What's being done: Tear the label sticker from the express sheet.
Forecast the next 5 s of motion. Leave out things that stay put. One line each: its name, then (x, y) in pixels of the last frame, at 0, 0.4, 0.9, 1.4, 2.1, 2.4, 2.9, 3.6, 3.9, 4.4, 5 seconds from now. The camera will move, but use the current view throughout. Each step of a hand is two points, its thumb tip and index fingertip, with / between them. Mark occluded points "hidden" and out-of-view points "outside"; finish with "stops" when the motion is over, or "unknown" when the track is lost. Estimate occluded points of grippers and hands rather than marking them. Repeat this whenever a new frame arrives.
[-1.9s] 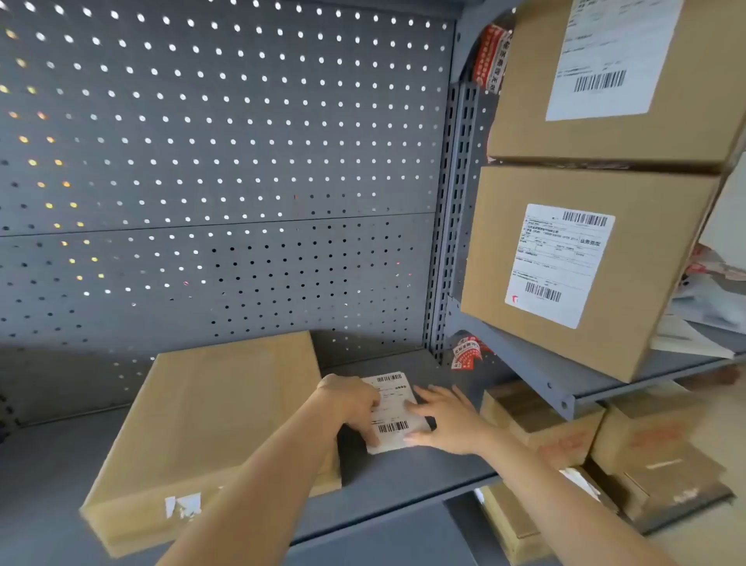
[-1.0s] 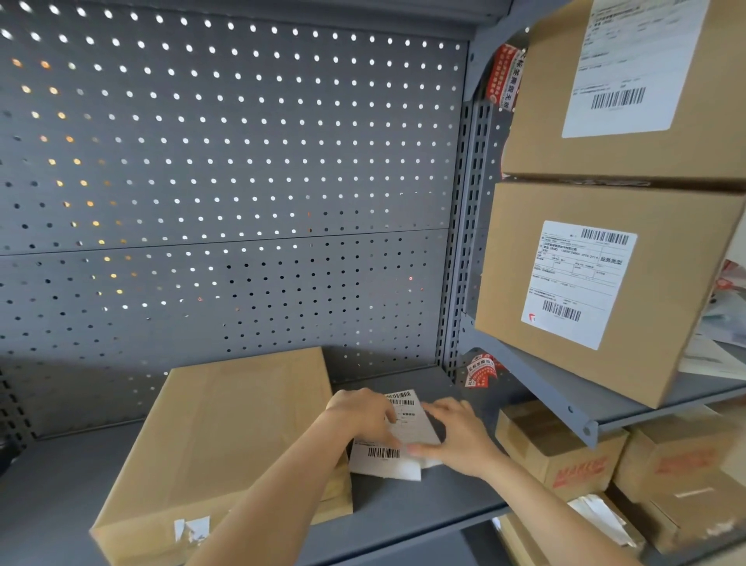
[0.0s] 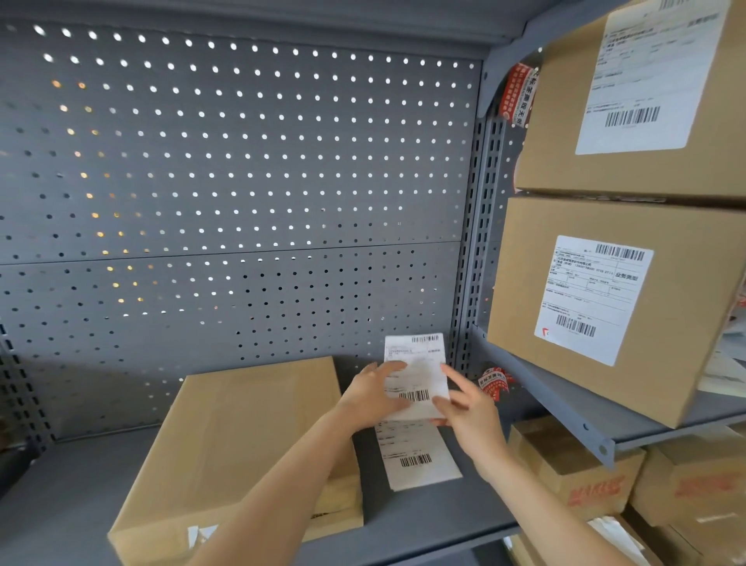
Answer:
white printed shipping label sticker: (416, 376) (356, 338) (228, 331) (229, 331) (231, 348) (234, 349) (239, 348) (253, 346) (250, 353) (224, 360) (176, 364)
translucent white backing paper: hidden hidden hidden hidden hidden hidden (243, 364) (252, 356) (254, 351) (275, 348) (315, 350)
left hand: (410, 399)/(405, 362) (336, 367)/(342, 344) (214, 368)/(217, 337) (211, 367)/(213, 337) (261, 373)/(262, 375) (252, 368)/(260, 373) (241, 364)/(248, 371) (245, 363)/(249, 371) (224, 359)/(229, 371) (168, 357)/(175, 368) (88, 383)/(98, 390)
right hand: (435, 400)/(441, 361) (376, 363)/(397, 322) (281, 360)/(274, 361) (279, 373)/(273, 374) (265, 374)/(257, 377) (265, 375)/(258, 377) (262, 361)/(263, 369) (275, 364)/(273, 373) (289, 357)/(284, 367) (331, 347)/(323, 356) (364, 351)/(356, 356)

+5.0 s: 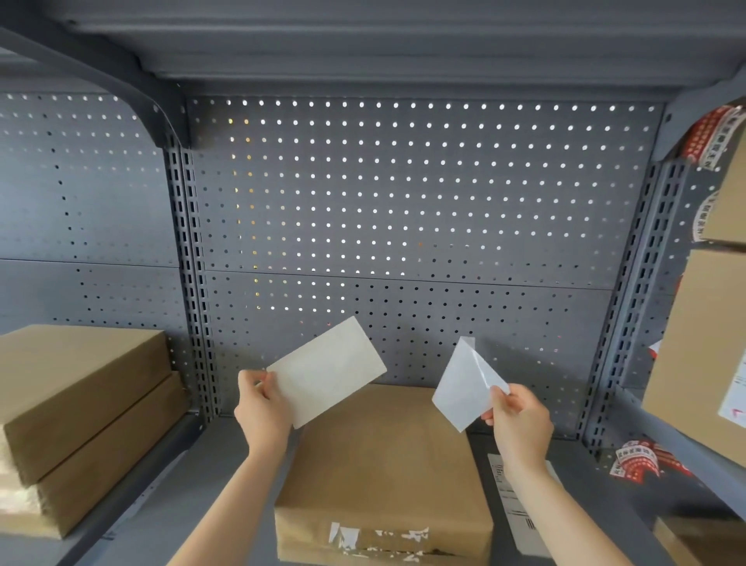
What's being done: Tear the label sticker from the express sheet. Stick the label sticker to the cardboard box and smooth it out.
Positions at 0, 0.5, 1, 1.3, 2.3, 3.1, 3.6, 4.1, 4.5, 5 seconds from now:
white printed shipping label sticker: (326, 371) (432, 377) (437, 385) (414, 396) (398, 377) (387, 402) (387, 418) stops
translucent white backing paper: (467, 385) (534, 425) (504, 492) stops
left hand: (266, 374)/(270, 382) (369, 373)/(374, 385) (377, 373)/(378, 387) (377, 380)/(379, 383) (369, 375)/(382, 387) (371, 443)/(361, 403) (365, 468)/(364, 410) (369, 469)/(368, 408) stops
right hand: (499, 393)/(490, 396) (528, 415)/(528, 419) (514, 404)/(508, 411) (424, 379)/(417, 388) (420, 383)/(413, 377) (413, 438)/(428, 386) (408, 479)/(414, 393) (406, 478)/(415, 394) (408, 466)/(423, 389) (411, 471)/(423, 389)

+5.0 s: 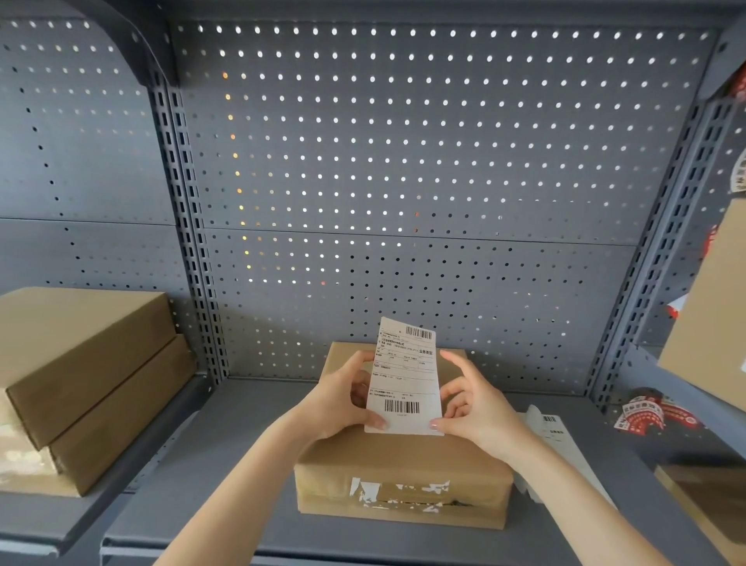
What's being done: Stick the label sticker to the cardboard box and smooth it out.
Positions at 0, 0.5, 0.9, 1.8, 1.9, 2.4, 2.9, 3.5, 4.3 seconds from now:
white printed shipping label sticker: (404, 377) (403, 379) (404, 383) (402, 389) (402, 389) (401, 390) (401, 394) stops
left hand: (383, 425)/(384, 363) (390, 418)/(385, 352) (392, 417)/(388, 356) (391, 396)/(383, 345) (392, 394)/(384, 345) (391, 383)/(384, 339) (393, 381)/(386, 353) (390, 372)/(384, 352) (389, 360)/(382, 357)
right hand: (428, 428)/(439, 348) (415, 411)/(440, 336) (412, 410)/(435, 334) (409, 393)/(433, 317) (408, 392)/(429, 316) (407, 385)/(424, 313) (406, 386)/(408, 337) (401, 373)/(407, 357) (398, 360)/(404, 355)

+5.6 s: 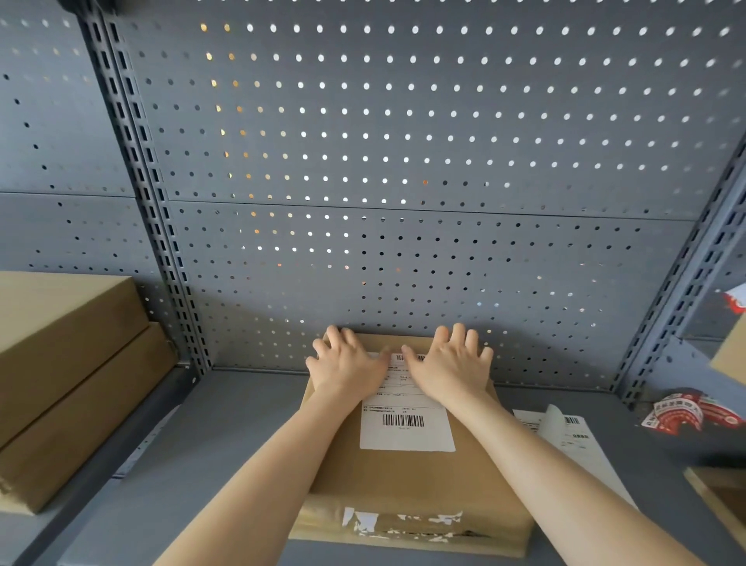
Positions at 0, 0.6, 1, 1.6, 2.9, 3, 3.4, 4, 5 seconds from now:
left hand: (389, 343)/(345, 335) (355, 346)/(346, 340) (386, 352)/(347, 333) (383, 358)/(348, 332) (392, 376)/(354, 343) (383, 374)/(356, 347) (356, 374)/(351, 364) (400, 394)/(353, 352) (371, 389)/(363, 362)
right hand: (406, 340)/(439, 336) (443, 351)/(444, 340) (413, 352)/(445, 343) (426, 360)/(446, 345) (419, 378)/(451, 351) (426, 377)/(450, 351) (443, 378)/(454, 354) (407, 395)/(456, 361) (442, 396)/(458, 368)

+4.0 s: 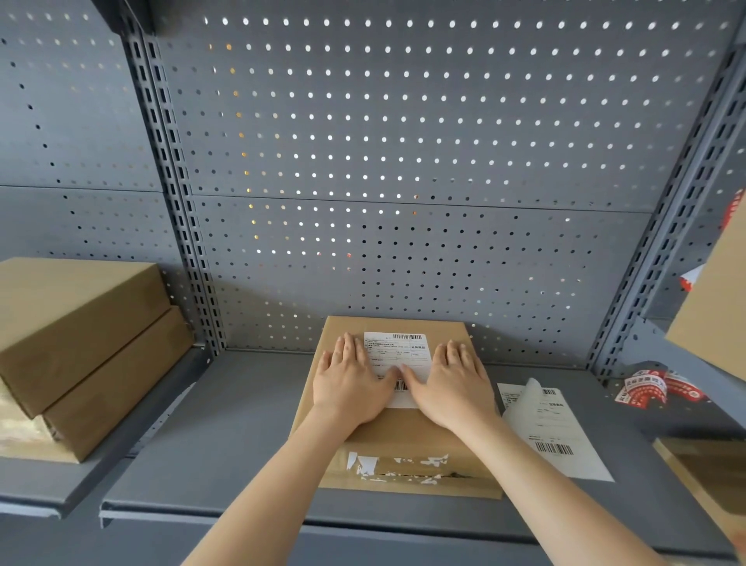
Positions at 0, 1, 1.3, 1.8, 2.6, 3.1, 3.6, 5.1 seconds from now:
white printed shipping label sticker: (397, 366) (400, 378) (403, 379) (403, 383) (403, 395) (405, 398) (405, 397) (401, 371)
left hand: (396, 363)/(355, 329) (370, 357)/(363, 338) (394, 372)/(359, 337) (393, 374)/(360, 340) (391, 385)/(360, 348) (391, 391)/(357, 350) (361, 389)/(359, 353) (375, 355)/(353, 339)
right hand: (401, 363)/(445, 337) (432, 364)/(447, 343) (412, 374)/(447, 349) (413, 375)/(446, 350) (413, 388)/(445, 361) (410, 393)/(440, 362) (445, 391)/(435, 364) (427, 353)/(440, 338)

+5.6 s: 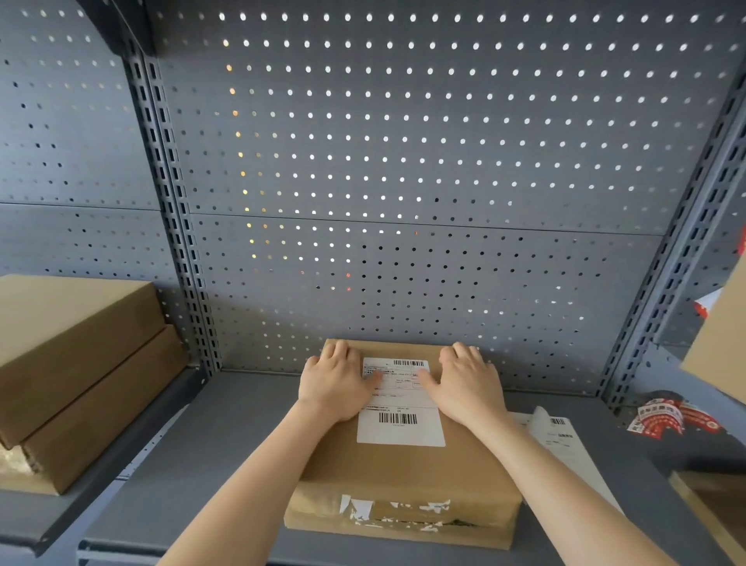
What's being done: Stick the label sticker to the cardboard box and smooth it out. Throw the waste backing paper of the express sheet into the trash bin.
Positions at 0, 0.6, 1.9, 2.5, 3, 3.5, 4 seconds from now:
translucent white backing paper: (539, 429) (539, 429) (539, 429) (538, 455) (462, 363) (182, 402) outside
left hand: (379, 365)/(357, 358) (386, 342)/(355, 339) (494, 380)/(481, 361) (515, 396)/(506, 372) (436, 347)/(429, 297) (132, 401)/(135, 394) outside
right hand: (419, 366)/(441, 359) (399, 346)/(436, 337) (532, 405)/(549, 400) (537, 465)/(550, 478) (493, 378)/(487, 371) (225, 393)/(213, 383) outside

